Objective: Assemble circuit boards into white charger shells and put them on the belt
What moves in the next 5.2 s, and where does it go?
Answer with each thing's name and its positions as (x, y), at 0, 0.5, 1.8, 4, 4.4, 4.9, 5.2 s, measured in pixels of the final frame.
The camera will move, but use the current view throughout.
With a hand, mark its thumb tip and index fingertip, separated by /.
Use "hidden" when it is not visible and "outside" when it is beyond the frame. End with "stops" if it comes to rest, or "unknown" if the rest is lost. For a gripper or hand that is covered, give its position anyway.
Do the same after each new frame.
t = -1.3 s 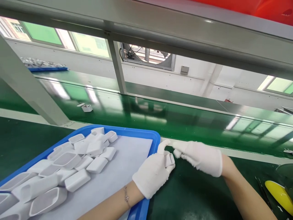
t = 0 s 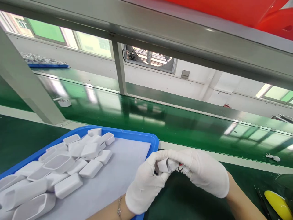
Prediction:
white charger shell: (163, 166) (175, 171) (159, 164) (167, 139) stops
circuit board with plug cap: (176, 164) (185, 165) (161, 153) (166, 134) stops
white charger shell: hidden hidden hidden hidden outside (180, 204) (184, 190)
circuit board with plug cap: (275, 158) (275, 158) (275, 158) (266, 160) hidden (243, 166) (237, 176)
circuit board with plug cap: hidden outside outside outside outside outside (237, 154)
left hand: (167, 166)/(171, 157) (171, 172)/(181, 166) (167, 148)/(157, 159) unknown

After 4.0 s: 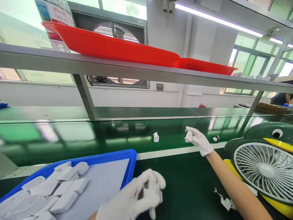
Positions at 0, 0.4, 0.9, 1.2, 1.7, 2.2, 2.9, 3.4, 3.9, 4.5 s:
white charger shell: hidden (171, 206) (154, 186) (155, 175) (150, 187) (160, 195) (162, 204) (167, 208) (168, 206) (161, 197)
circuit board with plug cap: (189, 136) (189, 170) (187, 145) (183, 152) (176, 167) (174, 186) (170, 184) (174, 190) (178, 192) (168, 183)
circuit board with plug cap: (216, 139) (216, 139) (216, 139) (198, 141) (183, 179) (180, 169) stops
right hand: (189, 137)/(187, 128) (187, 167)/(185, 155) (184, 139)/(184, 138) (195, 133)/(195, 134) (177, 171)/(176, 164) (174, 199)/(173, 176) (177, 204)/(173, 179) (179, 211)/(168, 185) (175, 217)/(171, 181) outside/(169, 195)

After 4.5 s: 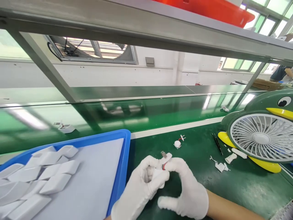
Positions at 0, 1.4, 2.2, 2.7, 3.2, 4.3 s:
white charger shell: (158, 174) (152, 112) (114, 122) stops
circuit board with plug cap: (164, 162) hidden (112, 117) stops
circuit board with plug cap: (178, 144) (176, 144) (168, 129) (177, 141) (183, 139) (158, 159)
white charger shell: hidden hidden hidden (141, 143) (150, 167) (159, 167)
left hand: (170, 170)/(159, 174) (158, 113)/(156, 111) (62, 152)/(58, 152) (144, 146)/(142, 137) (166, 170)/(155, 166) (165, 168)/(166, 155)
right hand: (162, 196)/(167, 168) (188, 152)/(170, 141) (171, 125)/(165, 120) (176, 133)/(170, 133) (184, 142)/(177, 123) (168, 164)/(148, 148)

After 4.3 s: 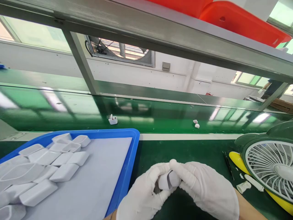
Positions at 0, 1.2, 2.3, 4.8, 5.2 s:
circuit board with plug cap: (174, 178) (167, 167) (174, 184) (143, 144) (143, 144)
white charger shell: (165, 182) (163, 181) (177, 195) (145, 144) (145, 144)
circuit board with plug cap: (197, 125) (197, 125) (197, 125) (186, 152) (201, 157)
white charger shell: hidden hidden hidden (101, 171) (182, 188)
left hand: (171, 184)/(174, 169) (173, 175)/(163, 175) unknown
right hand: (179, 183)/(164, 162) (163, 183)/(168, 166) (167, 187)/(163, 177) (184, 160)/(178, 138) (195, 167)/(195, 149)

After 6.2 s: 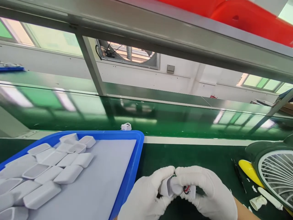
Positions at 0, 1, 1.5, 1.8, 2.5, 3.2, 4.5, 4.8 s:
circuit board with plug cap: (181, 188) (182, 188) (186, 191) (190, 191) (176, 184) (186, 197) (191, 198) (192, 210)
white charger shell: (167, 187) (166, 187) (168, 188) (170, 196) (174, 192) (174, 191) (176, 197) (177, 197)
left hand: (176, 191)/(173, 171) (176, 191)/(177, 177) (171, 192)/(170, 169) (178, 197)/(184, 188) (183, 194)/(169, 196) (179, 191)/(173, 167) (180, 198)/(176, 171) (179, 198)/(175, 174)
right hand: (179, 193)/(172, 189) (186, 188)/(182, 194) (186, 191)/(184, 192) (185, 204)/(182, 164) (173, 200)/(176, 182) (183, 182)/(174, 178) (179, 196)/(178, 176) (181, 200)/(178, 177)

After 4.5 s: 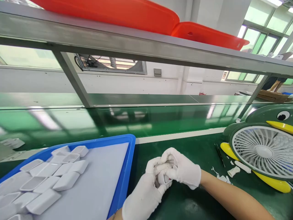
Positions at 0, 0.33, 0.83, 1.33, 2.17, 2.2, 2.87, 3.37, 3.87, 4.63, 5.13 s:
circuit board with plug cap: (171, 172) (170, 177) (170, 179) (150, 156) (168, 171) (169, 174) (180, 189) (181, 192) (169, 173) (154, 151) (151, 143)
white charger shell: (165, 178) (164, 177) (163, 178) (146, 166) (163, 175) (163, 175) (167, 192) (168, 195) (161, 181) (151, 161) (145, 147)
left hand: (168, 178)/(165, 160) (167, 179)/(164, 162) (168, 179)/(165, 162) (151, 151)/(144, 165) unknown
right hand: (166, 176)/(165, 162) (165, 176)/(164, 162) (162, 177)/(164, 163) (168, 149)/(166, 155) (162, 185)/(156, 171) (164, 187)/(157, 173) (180, 193)/(173, 181) (184, 192)/(180, 200) (182, 200)/(182, 158) (151, 167)/(156, 152) (143, 150)/(147, 143)

